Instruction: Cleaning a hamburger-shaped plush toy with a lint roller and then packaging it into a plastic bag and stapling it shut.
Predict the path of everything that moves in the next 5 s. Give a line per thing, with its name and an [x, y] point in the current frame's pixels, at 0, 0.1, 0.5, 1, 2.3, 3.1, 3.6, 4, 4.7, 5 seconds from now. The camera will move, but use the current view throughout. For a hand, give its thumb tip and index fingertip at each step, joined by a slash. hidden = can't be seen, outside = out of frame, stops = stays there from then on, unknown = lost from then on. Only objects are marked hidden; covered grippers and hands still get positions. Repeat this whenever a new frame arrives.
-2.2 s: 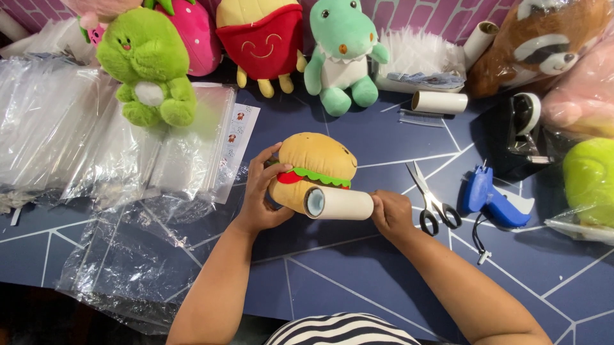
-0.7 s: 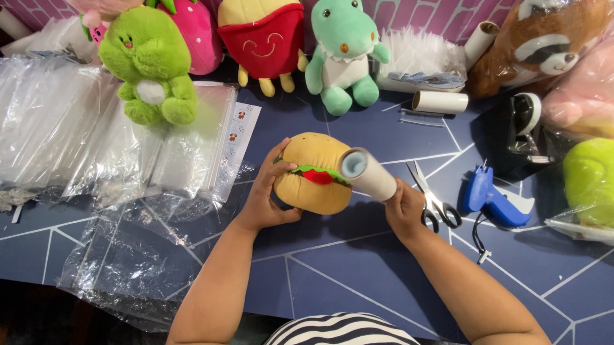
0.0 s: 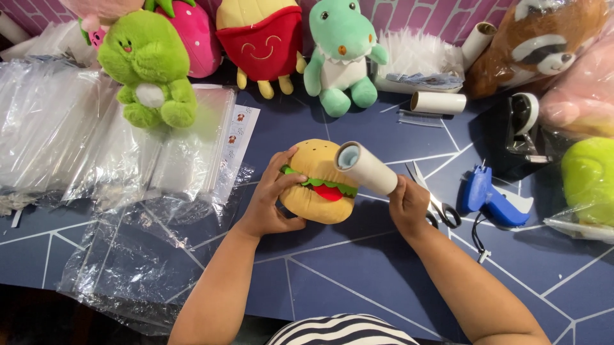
hamburger plush toy: [319, 181] [318, 181] [319, 181] [322, 179] [304, 177] [293, 179] [291, 178] [289, 168] [294, 168] [294, 168]
lint roller with light blue handle: [368, 170] [363, 172] [374, 164] [385, 144] [364, 147] [325, 203] [341, 161] [311, 207] [342, 147] [316, 180]
left hand: [310, 215]/[307, 178] [309, 213]/[308, 178] [310, 214]/[308, 178] [298, 186]/[299, 170] [262, 163]/[268, 152] [250, 152]/[257, 164] [247, 150]/[255, 163] [242, 151]/[251, 161] [247, 152]/[254, 157] [244, 156]/[250, 159]
right hand: [404, 178]/[389, 192] [397, 180]/[386, 193] [405, 178]/[389, 193] [406, 164]/[383, 193] [390, 173]/[381, 188] [352, 213]/[352, 208] [362, 186]/[357, 198] [340, 214]/[344, 210] [360, 183]/[364, 171] [349, 216]/[350, 199]

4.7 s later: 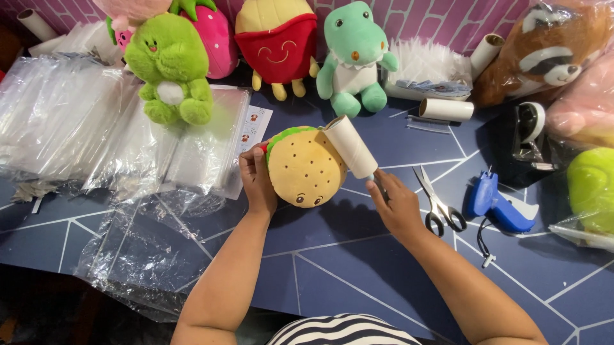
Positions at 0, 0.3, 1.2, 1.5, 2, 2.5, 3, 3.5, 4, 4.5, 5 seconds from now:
hamburger plush toy: [305, 167] [305, 166] [315, 170] [319, 173] [313, 167] [306, 165] stops
lint roller with light blue handle: [352, 149] [326, 179] [318, 187] [351, 150] [309, 195] [346, 152] [341, 166] [330, 179] [358, 143] [334, 182] [353, 151]
left hand: [261, 149]/[267, 154] [258, 153]/[263, 157] [270, 160]/[273, 164] [281, 163]/[282, 167] [270, 157]/[271, 162] [258, 150]/[268, 156] [256, 149]/[264, 158] [256, 148]/[265, 156] [258, 151]/[268, 161] [255, 149]/[265, 158] [255, 147]/[264, 155]
right hand: [368, 183]/[372, 172] [357, 214]/[358, 198] [355, 220]/[355, 200] [375, 191]/[380, 173] [348, 222]/[347, 204] [365, 183]/[369, 174] [365, 192]/[365, 182] [355, 199]/[354, 188] [376, 176]/[364, 178] [359, 199]/[357, 187] [372, 182]/[362, 188]

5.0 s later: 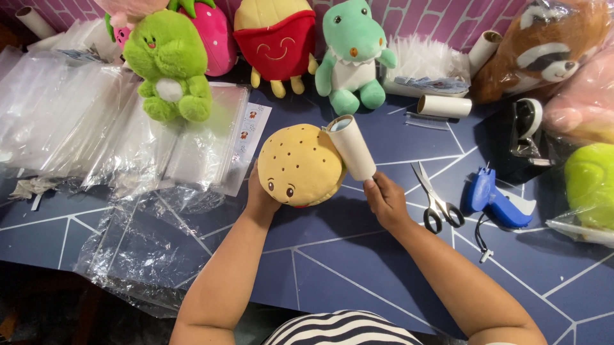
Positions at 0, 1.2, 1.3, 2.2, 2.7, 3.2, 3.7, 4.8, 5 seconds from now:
lint roller with light blue handle: [352, 149] [341, 174] [327, 191] [352, 149] [315, 202] [353, 146] [315, 204] [327, 190] [360, 138]
left hand: [254, 146]/[263, 154] [255, 148]/[265, 156] [255, 148]/[265, 157] [251, 149]/[261, 157] [247, 149]/[256, 156] [258, 146]/[264, 153] [251, 147]/[258, 155] [260, 148]/[264, 159] [267, 148]/[270, 159]
right hand: [371, 181]/[361, 187] [358, 194]/[352, 185] [351, 202]/[347, 190] [372, 176]/[370, 172] [347, 210]/[347, 199] [374, 174]/[370, 172] [348, 212]/[349, 201] [356, 205]/[355, 194] [380, 169]/[382, 165]

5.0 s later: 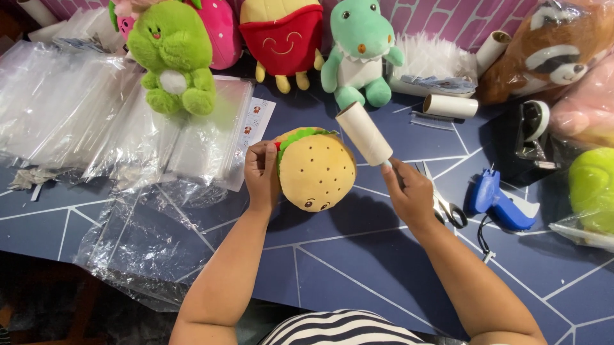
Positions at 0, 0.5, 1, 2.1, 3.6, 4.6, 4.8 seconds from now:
hamburger plush toy: [315, 169] [315, 165] [322, 155] [317, 152] [315, 150] [317, 154] [320, 156]
lint roller with light blue handle: [366, 135] [324, 179] [361, 144] [354, 147] [324, 191] [366, 146] [369, 137]
left hand: [272, 143]/[274, 154] [272, 137]/[276, 147] [292, 132]/[293, 136] [322, 196]/[285, 124] [314, 186]/[286, 136] [317, 184]/[300, 142] [316, 184]/[308, 146]
right hand: [385, 167]/[386, 163] [359, 203]/[363, 193] [379, 178]/[370, 163] [373, 179]/[364, 169] [356, 202]/[358, 191] [386, 179]/[387, 166] [387, 171]/[390, 159]

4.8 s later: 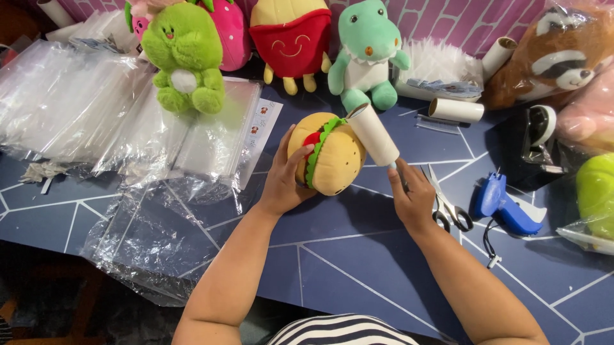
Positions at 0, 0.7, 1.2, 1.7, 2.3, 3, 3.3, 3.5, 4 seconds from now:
lint roller with light blue handle: [374, 136] [385, 134] [336, 175] [381, 132] [375, 144] [348, 167] [379, 133] [369, 140] [379, 136]
left hand: [321, 182]/[314, 143] [321, 182]/[315, 145] [322, 178]/[309, 139] [331, 188]/[297, 133] [329, 184]/[291, 127] [323, 181]/[284, 127] [321, 181]/[286, 135] stops
right hand: [392, 170]/[394, 159] [400, 169]/[400, 159] [367, 192]/[369, 179] [398, 167]/[399, 158] [390, 178]/[390, 165] [368, 193]/[368, 179] [389, 171]/[387, 163] [383, 178]/[383, 164] [390, 174]/[390, 163]

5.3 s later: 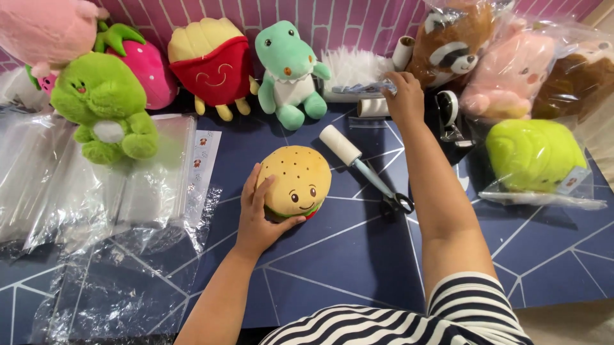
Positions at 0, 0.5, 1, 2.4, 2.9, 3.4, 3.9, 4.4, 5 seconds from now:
blue tagging gun: [438, 182] [438, 182] [438, 182] [422, 177] [350, 213] [344, 215] [347, 218] [333, 216] [326, 209]
small paper tag with cartoon logo: hidden [360, 122] [329, 192] [325, 189] [322, 187] [319, 191] [322, 193] [321, 188] [320, 184]
left hand: [304, 219]/[273, 176] [309, 215]/[275, 169] [321, 191]/[320, 177] [315, 187]/[310, 181] [316, 188]/[311, 182] [311, 178]/[310, 178] [313, 183]/[309, 174] [310, 182]/[309, 177] [308, 181]/[308, 178]
right hand: [384, 89]/[386, 76] [370, 116]/[358, 113] [326, 182]/[320, 179] [422, 195]/[423, 164] [354, 223]/[348, 196] [351, 220]/[345, 196] [356, 221]/[345, 199] [348, 218]/[338, 197] [344, 215]/[334, 190]

